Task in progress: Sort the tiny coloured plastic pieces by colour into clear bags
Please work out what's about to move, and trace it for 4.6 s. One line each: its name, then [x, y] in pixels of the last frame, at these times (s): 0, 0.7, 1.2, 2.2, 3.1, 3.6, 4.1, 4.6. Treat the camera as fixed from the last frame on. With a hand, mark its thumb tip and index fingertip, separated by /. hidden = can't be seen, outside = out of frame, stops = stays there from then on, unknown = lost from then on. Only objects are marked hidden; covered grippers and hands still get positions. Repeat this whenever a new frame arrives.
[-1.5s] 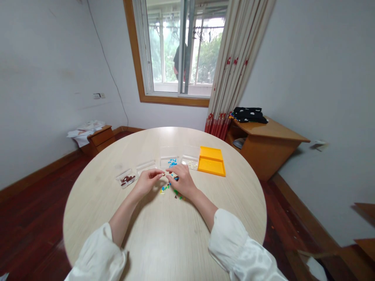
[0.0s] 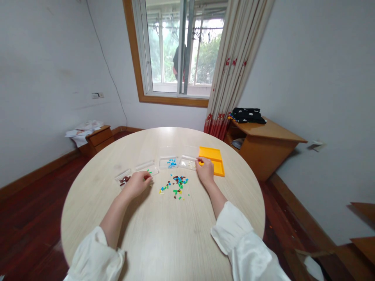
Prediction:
left hand: [152, 178]/[152, 182] [151, 185]/[153, 186] [157, 180]/[158, 181] [163, 177]/[161, 176] stops
right hand: [197, 161]/[196, 160] [173, 176]/[172, 175] [174, 177]/[171, 176] [174, 174]/[172, 176] [165, 174]/[163, 176] stops

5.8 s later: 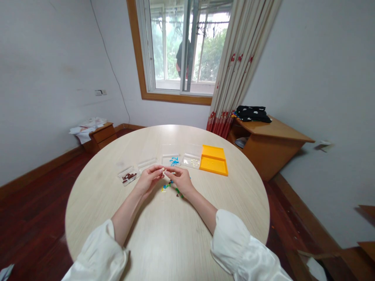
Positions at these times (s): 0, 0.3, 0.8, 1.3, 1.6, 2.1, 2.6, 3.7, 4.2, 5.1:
right hand: [165, 172]/[162, 168] [164, 173]/[161, 168] [164, 175]/[161, 168] [163, 175]/[161, 168] [164, 174]/[163, 167] [167, 170]/[167, 164] [168, 170]/[170, 162] [166, 173]/[172, 163] [168, 172]/[166, 169] [168, 173]/[163, 173]

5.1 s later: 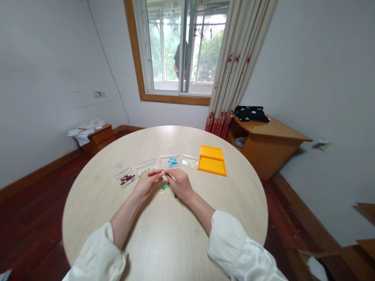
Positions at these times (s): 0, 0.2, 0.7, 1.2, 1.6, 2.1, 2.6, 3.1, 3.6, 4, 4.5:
right hand: [166, 175]/[161, 174] [166, 175]/[160, 174] [166, 175]/[161, 174] [166, 175]/[160, 174] [165, 174]/[161, 172] [164, 176]/[158, 170] [165, 175]/[161, 171] [165, 175]/[160, 172] [162, 177]/[159, 170] [163, 176]/[160, 174] [170, 170]/[169, 168]

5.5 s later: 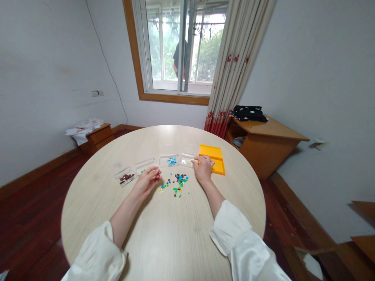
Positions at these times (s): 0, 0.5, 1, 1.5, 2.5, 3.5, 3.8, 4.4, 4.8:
tiny brown plastic piece: hidden hidden hidden hidden [164, 175] [121, 168] hidden hidden hidden
left hand: [162, 171]/[158, 169] [160, 170]/[157, 169] [157, 167]/[155, 172] [152, 165]/[151, 170] [168, 175]/[168, 177] [126, 166]/[129, 166] [125, 169]/[128, 171] [159, 171]/[160, 173] [166, 175]/[167, 180]
right hand: [194, 159]/[193, 160] [196, 159]/[192, 158] [177, 170]/[175, 171] [170, 180]/[168, 182] [167, 175]/[167, 177] [174, 178]/[174, 179] [175, 175]/[174, 177] [175, 174]/[172, 176] [169, 178]/[167, 180]

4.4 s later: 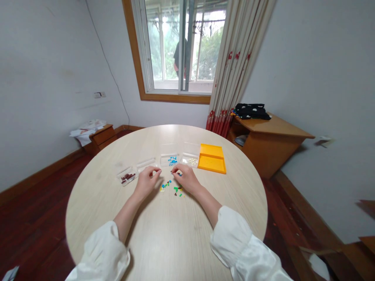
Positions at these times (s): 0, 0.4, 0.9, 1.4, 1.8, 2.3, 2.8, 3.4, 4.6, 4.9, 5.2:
tiny brown plastic piece: [172, 173] [166, 176] [134, 168] hidden hidden hidden hidden hidden hidden hidden hidden
tiny brown plastic piece: hidden hidden hidden hidden hidden [167, 174] [136, 169] hidden hidden hidden hidden
tiny brown plastic piece: hidden hidden hidden hidden hidden hidden hidden hidden [155, 171] [128, 167] hidden
left hand: [159, 171]/[160, 172] [166, 174]/[167, 179] [140, 165]/[141, 166] [128, 169]/[130, 170] [143, 168]/[144, 167] [166, 175]/[168, 177] [139, 168]/[142, 167] [129, 170]/[131, 170] [155, 171]/[158, 171] [131, 167]/[134, 170] [128, 169]/[131, 173]
right hand: [175, 173]/[172, 175] [169, 177]/[167, 179] [176, 174]/[175, 173] [176, 174]/[174, 174] [175, 173]/[172, 171] [170, 176]/[168, 175] [181, 172]/[178, 173] [179, 171]/[177, 173] [165, 180]/[164, 180] [164, 189]/[163, 190] [164, 192]/[164, 193]

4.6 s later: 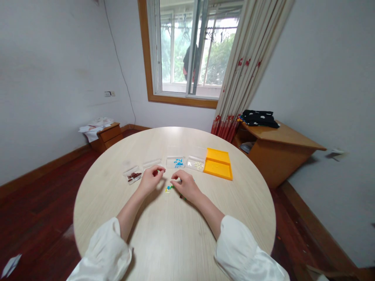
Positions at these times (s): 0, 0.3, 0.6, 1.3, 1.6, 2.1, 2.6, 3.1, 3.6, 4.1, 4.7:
tiny brown plastic piece: [162, 172] [136, 166] hidden hidden hidden hidden hidden hidden hidden hidden hidden
tiny white plastic piece: hidden hidden hidden [173, 182] [189, 167] [198, 164] [197, 165] hidden hidden hidden hidden
left hand: [162, 172]/[164, 172] [139, 166]/[142, 169] [136, 168]/[138, 172] [143, 168]/[145, 170] [167, 177]/[168, 178] [169, 188]/[169, 189] [166, 190]/[166, 191] [166, 187]/[167, 189] [165, 185]/[166, 188] [167, 186]/[168, 189] [156, 166]/[156, 173]
right hand: [171, 181]/[171, 182] [170, 190]/[169, 191] [170, 194]/[169, 194] [175, 182]/[172, 184] [190, 168]/[187, 168] [200, 165]/[197, 162] [199, 166]/[196, 162] [181, 175]/[177, 174] [168, 189]/[167, 187] [170, 186]/[169, 186] [171, 182]/[168, 182]

